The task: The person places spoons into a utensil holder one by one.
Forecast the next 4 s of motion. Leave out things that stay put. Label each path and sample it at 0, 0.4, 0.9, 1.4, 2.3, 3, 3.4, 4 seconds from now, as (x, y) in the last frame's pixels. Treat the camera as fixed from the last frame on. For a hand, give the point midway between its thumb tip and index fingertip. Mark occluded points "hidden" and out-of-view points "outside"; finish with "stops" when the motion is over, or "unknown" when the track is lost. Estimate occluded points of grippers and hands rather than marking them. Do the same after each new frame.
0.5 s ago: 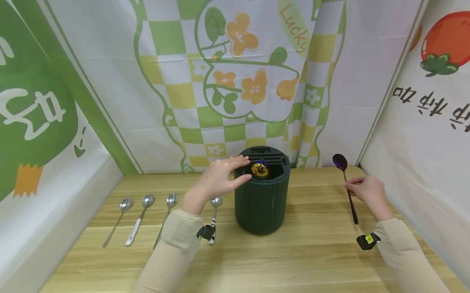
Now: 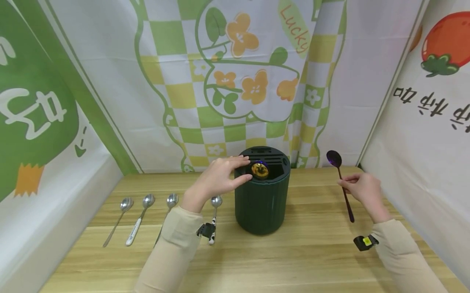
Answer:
long dark purple spoon: (342, 184) (338, 182) (333, 180) (328, 177) (315, 170) (307, 160) (305, 155) (300, 150)
right hand: (331, 180) (328, 178) (323, 176) (318, 174) (304, 167) (297, 158) (295, 155) (290, 149)

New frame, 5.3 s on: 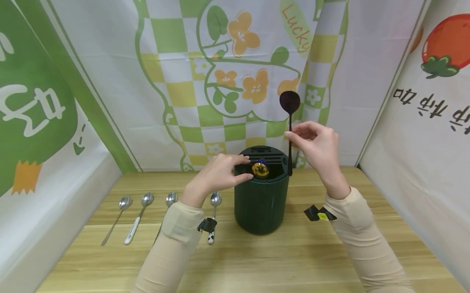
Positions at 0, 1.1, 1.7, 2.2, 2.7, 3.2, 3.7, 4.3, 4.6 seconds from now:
long dark purple spoon: (290, 133) (277, 141) (279, 147) (282, 150) (283, 154) (278, 161) stops
right hand: (281, 133) (270, 137) (270, 142) (270, 148) (270, 153) (287, 154) (288, 158) (283, 162) (280, 163)

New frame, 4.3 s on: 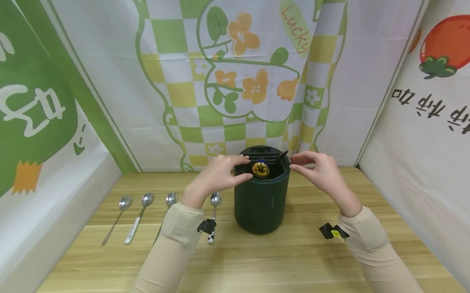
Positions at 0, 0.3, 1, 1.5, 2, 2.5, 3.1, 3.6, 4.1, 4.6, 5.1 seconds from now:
left hand: (245, 168) (245, 168) (245, 168) (245, 168) (245, 167) (245, 167) (245, 168) (245, 168) (245, 168) (245, 168) (237, 164)
right hand: (283, 162) (280, 162) (275, 167) (271, 172) stops

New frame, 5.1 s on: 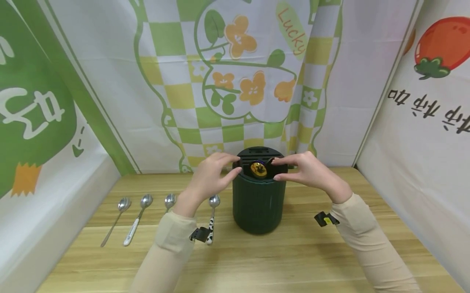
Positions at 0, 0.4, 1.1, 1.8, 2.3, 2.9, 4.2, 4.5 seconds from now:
left hand: (234, 164) (222, 167) (213, 186) (213, 200) (210, 208) stops

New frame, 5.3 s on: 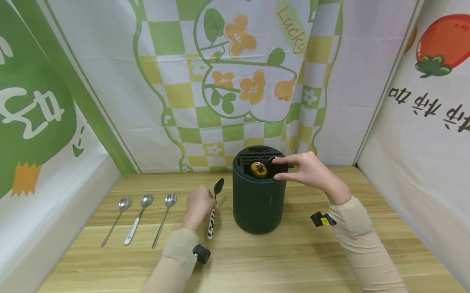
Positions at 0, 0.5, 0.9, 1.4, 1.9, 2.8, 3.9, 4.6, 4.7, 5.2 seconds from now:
spoon with cow-print handle: (214, 209) (215, 202) (216, 195) (217, 187) (219, 179) (225, 160) (230, 139) (240, 141) (241, 144) (244, 149)
left hand: (207, 203) (209, 196) (212, 188) (213, 180) (214, 172) (220, 155) (224, 135) (233, 137) (234, 138) (238, 144)

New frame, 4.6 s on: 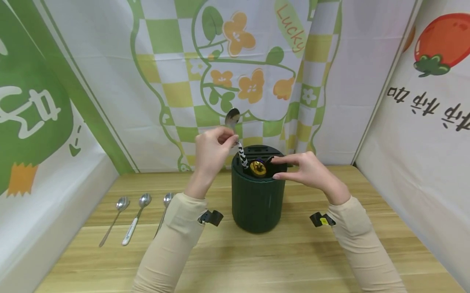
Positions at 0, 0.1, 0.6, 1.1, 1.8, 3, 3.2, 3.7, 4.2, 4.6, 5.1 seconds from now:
spoon with cow-print handle: (239, 141) (240, 143) (242, 148) (244, 154) hidden hidden hidden hidden hidden hidden hidden
left hand: (231, 136) (232, 138) (236, 143) (238, 149) (234, 153) (197, 180) (194, 184) (186, 195) (183, 205) (183, 211) (183, 210)

